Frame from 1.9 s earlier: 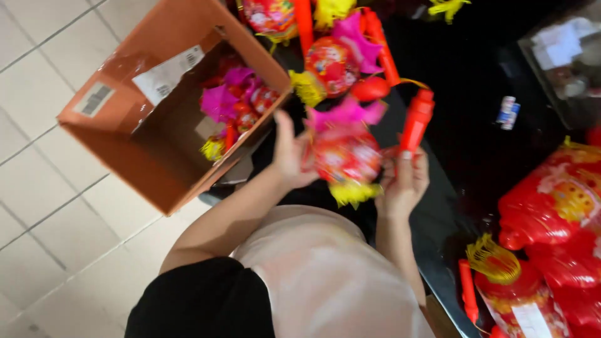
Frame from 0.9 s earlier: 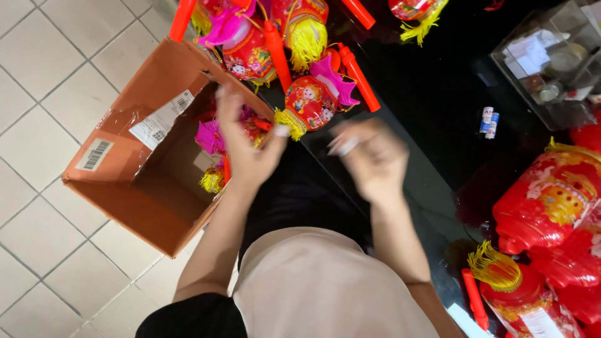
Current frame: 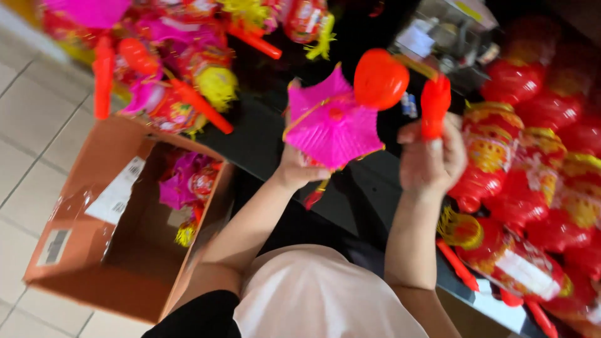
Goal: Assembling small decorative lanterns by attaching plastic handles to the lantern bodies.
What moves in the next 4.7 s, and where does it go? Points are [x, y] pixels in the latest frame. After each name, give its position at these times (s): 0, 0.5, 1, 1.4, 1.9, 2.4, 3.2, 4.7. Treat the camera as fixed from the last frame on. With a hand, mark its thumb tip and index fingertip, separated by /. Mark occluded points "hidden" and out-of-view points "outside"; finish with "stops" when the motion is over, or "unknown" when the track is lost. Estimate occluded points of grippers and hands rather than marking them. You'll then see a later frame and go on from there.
small red lantern with pink roof, yellow tassel and red handle: [331, 127] [380, 121] [398, 123] [385, 124] [369, 122] [374, 112] [365, 116] [369, 117]
left hand: [337, 169]/[298, 94] [382, 154]/[384, 95] [384, 143]/[386, 96] [358, 101]/[356, 84] [354, 102]/[351, 102] [367, 140]/[374, 91] [366, 117]/[368, 101] [371, 120]/[370, 104]
right hand: [438, 140]/[446, 114] [385, 149]/[395, 128] [392, 148]/[405, 128] [376, 148]/[394, 136] [370, 143]/[393, 124] [385, 138]/[394, 142] [404, 131]/[407, 124] [417, 126]/[405, 121]

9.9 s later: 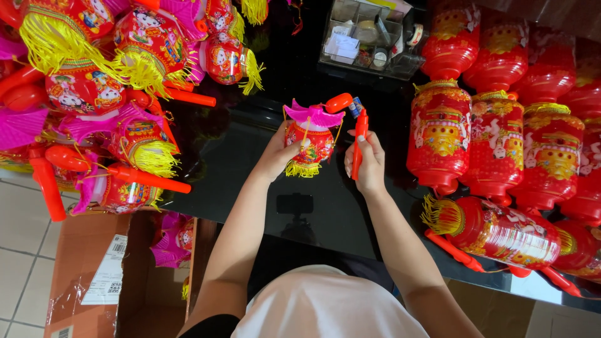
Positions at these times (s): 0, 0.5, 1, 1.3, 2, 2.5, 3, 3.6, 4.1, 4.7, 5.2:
right hand: [361, 137]/[350, 132] [359, 136]/[351, 131] [358, 137]/[351, 130] [357, 137]/[350, 130] [357, 138]/[348, 133] [356, 139]/[348, 133] [356, 137]/[346, 132] [362, 136]/[345, 139] [356, 137]/[343, 143] [359, 137]/[344, 147] [354, 139]/[344, 153]

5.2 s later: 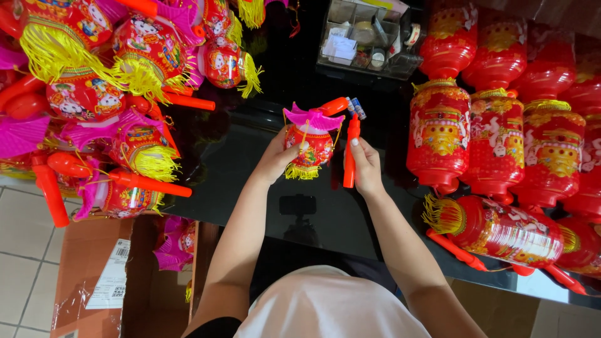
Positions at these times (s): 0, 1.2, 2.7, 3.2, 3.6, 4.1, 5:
small red lantern with pink roof, yellow tassel and red handle: [308, 144] [318, 173] [313, 174] [276, 159] [277, 146] [268, 138] [250, 141]
left hand: [308, 148]/[308, 128] [318, 171]/[318, 167] [321, 204]/[305, 160] [285, 166]/[265, 144] [346, 152]/[343, 144] [352, 145]/[358, 132] [336, 136]/[338, 128]
right hand: [353, 139]/[343, 153] [345, 170]/[339, 176] [357, 171]/[350, 174] [352, 151]/[336, 151] [362, 148]/[355, 143] [357, 152]/[346, 151] [356, 153]/[354, 169]

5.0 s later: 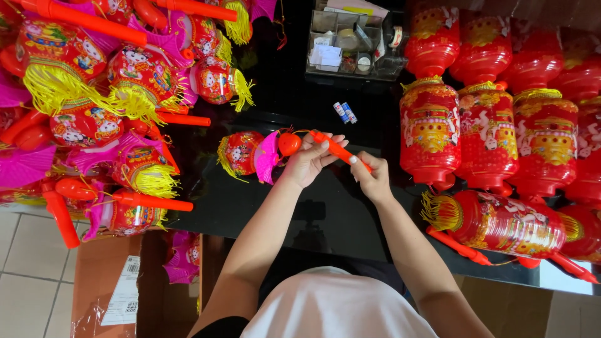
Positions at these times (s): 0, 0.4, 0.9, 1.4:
right hand: [350, 157]/[349, 173] [347, 158]/[354, 157] [357, 152]/[358, 149] [365, 149]/[364, 163]

